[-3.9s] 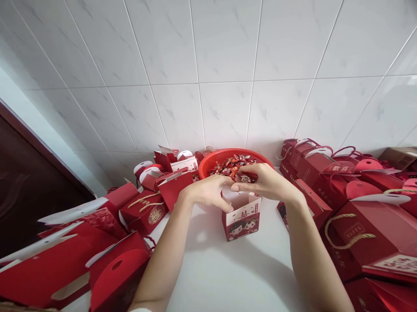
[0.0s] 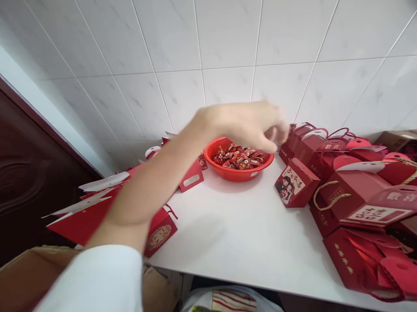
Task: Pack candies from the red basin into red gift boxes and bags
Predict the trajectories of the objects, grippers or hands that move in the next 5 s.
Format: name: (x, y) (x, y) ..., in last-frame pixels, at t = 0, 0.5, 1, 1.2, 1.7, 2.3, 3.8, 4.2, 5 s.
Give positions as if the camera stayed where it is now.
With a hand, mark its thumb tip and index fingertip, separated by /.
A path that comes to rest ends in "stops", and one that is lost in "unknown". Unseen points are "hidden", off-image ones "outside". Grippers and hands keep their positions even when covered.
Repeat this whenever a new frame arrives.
small red gift box with cord handle and gold emblem: (158, 232) (202, 216) (225, 207) (231, 205) (234, 204) (229, 204) (236, 197) stops

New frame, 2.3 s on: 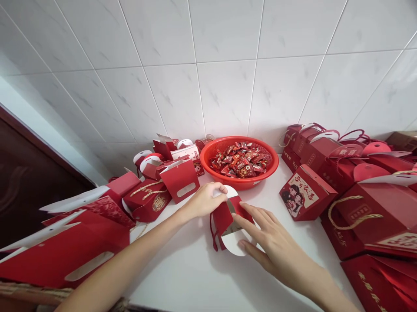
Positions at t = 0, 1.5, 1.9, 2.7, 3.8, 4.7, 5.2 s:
small red gift box with cord handle and gold emblem: (231, 222) (238, 211) stops
left hand: (225, 195)/(227, 196) (236, 176)/(232, 183) (239, 181)/(235, 173) (229, 164)/(232, 161) (237, 172)/(237, 161) (241, 151)/(241, 152) (243, 150)/(245, 144)
right hand: (243, 240)/(230, 220) (249, 160)/(248, 157) (243, 171)/(241, 160) (253, 152)/(249, 152) (247, 152)/(246, 144) (253, 142)/(257, 144) (240, 147)/(243, 151)

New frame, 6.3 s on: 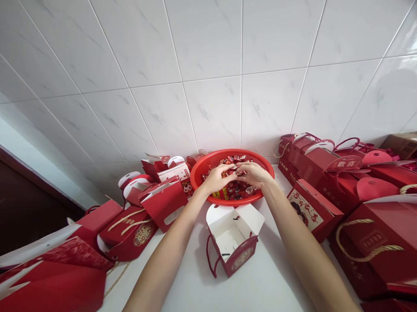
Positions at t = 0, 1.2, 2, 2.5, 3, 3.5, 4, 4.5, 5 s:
handful of red wrapped candies: (240, 172) (242, 170) (239, 170) (249, 168) (256, 163) (260, 160) (256, 163) (248, 166) (240, 168)
small bunch of wrapped candies: hidden hidden hidden hidden hidden hidden (227, 174) (219, 173) (222, 173)
left hand: (235, 175)/(238, 165) (224, 171)/(231, 161) (233, 170)/(230, 158) (236, 187)/(239, 185) (241, 198)/(243, 188) (232, 191)/(239, 188) (234, 173)/(228, 166) (226, 164)/(221, 161) (225, 168)/(221, 164)
right hand: (236, 171)/(238, 165) (236, 164)/(238, 163) (229, 165)/(230, 166) (244, 159)/(245, 158) (251, 153)/(252, 150) (255, 151)/(255, 148) (248, 154)/(248, 153) (238, 159)/(240, 158) (233, 164)/(233, 164)

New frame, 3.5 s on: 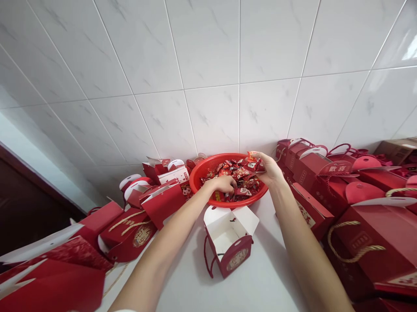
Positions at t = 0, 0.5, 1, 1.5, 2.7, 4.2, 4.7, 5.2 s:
small red gift box with cord handle and gold emblem: (231, 243) (231, 243) (231, 243) (231, 243) (228, 253) (225, 257) (227, 256) (229, 254)
handful of red wrapped candies: (255, 165) (252, 167) (244, 170) (236, 172) (223, 252) hidden hidden hidden
small bunch of wrapped candies: hidden (225, 177) (216, 177) (219, 177) (208, 199) hidden hidden hidden
left hand: (229, 194)/(237, 192) (231, 177)/(226, 170) (223, 168)/(219, 165) (221, 171)/(219, 168) (202, 246)/(207, 224) (211, 242)/(223, 215) (219, 250)/(220, 245) (223, 255)/(224, 240)
right hand: (250, 156)/(251, 153) (244, 159)/(244, 157) (235, 163)/(237, 162) (228, 168)/(229, 168) (211, 216)/(214, 217) (222, 265)/(222, 243) (228, 255)/(231, 231) (228, 252)/(240, 244)

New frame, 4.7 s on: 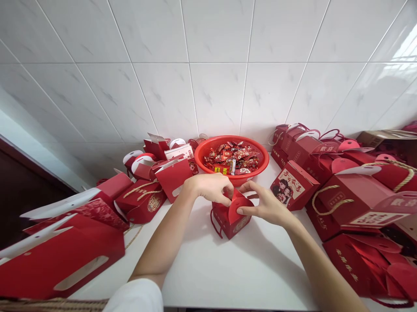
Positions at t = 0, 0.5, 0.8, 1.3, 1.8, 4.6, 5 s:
small red gift box with cord handle and gold emblem: (231, 215) (233, 215) (235, 214) (238, 212) (253, 210) hidden hidden
left hand: (229, 206)/(228, 204) (232, 210)/(231, 201) (234, 211)/(229, 199) (222, 210)/(239, 187) (240, 196)/(254, 183) (272, 210)/(282, 207) unknown
right hand: (237, 209)/(237, 194) (236, 208)/(243, 205) (245, 192)/(253, 198) (243, 214)/(239, 212) (257, 208)/(252, 205) (283, 255)/(272, 244) (261, 237)/(255, 239)

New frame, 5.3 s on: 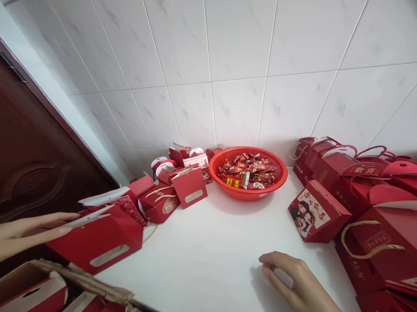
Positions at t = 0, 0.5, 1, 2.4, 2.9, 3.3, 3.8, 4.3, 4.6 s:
red gift bag with oblong window: (127, 240) (165, 234) (236, 219) (231, 228) stops
handful of mixed wrapped candies: hidden hidden hidden hidden (256, 161) (253, 164) (247, 168) (256, 162) (258, 162)
right hand: (264, 267)/(258, 268) (256, 262)/(250, 261) (246, 227)/(250, 205) (249, 176)/(248, 174) (255, 162)/(260, 155) (257, 163)/(258, 157) (253, 176)/(242, 169) (257, 166)/(257, 155) (259, 163)/(260, 156)

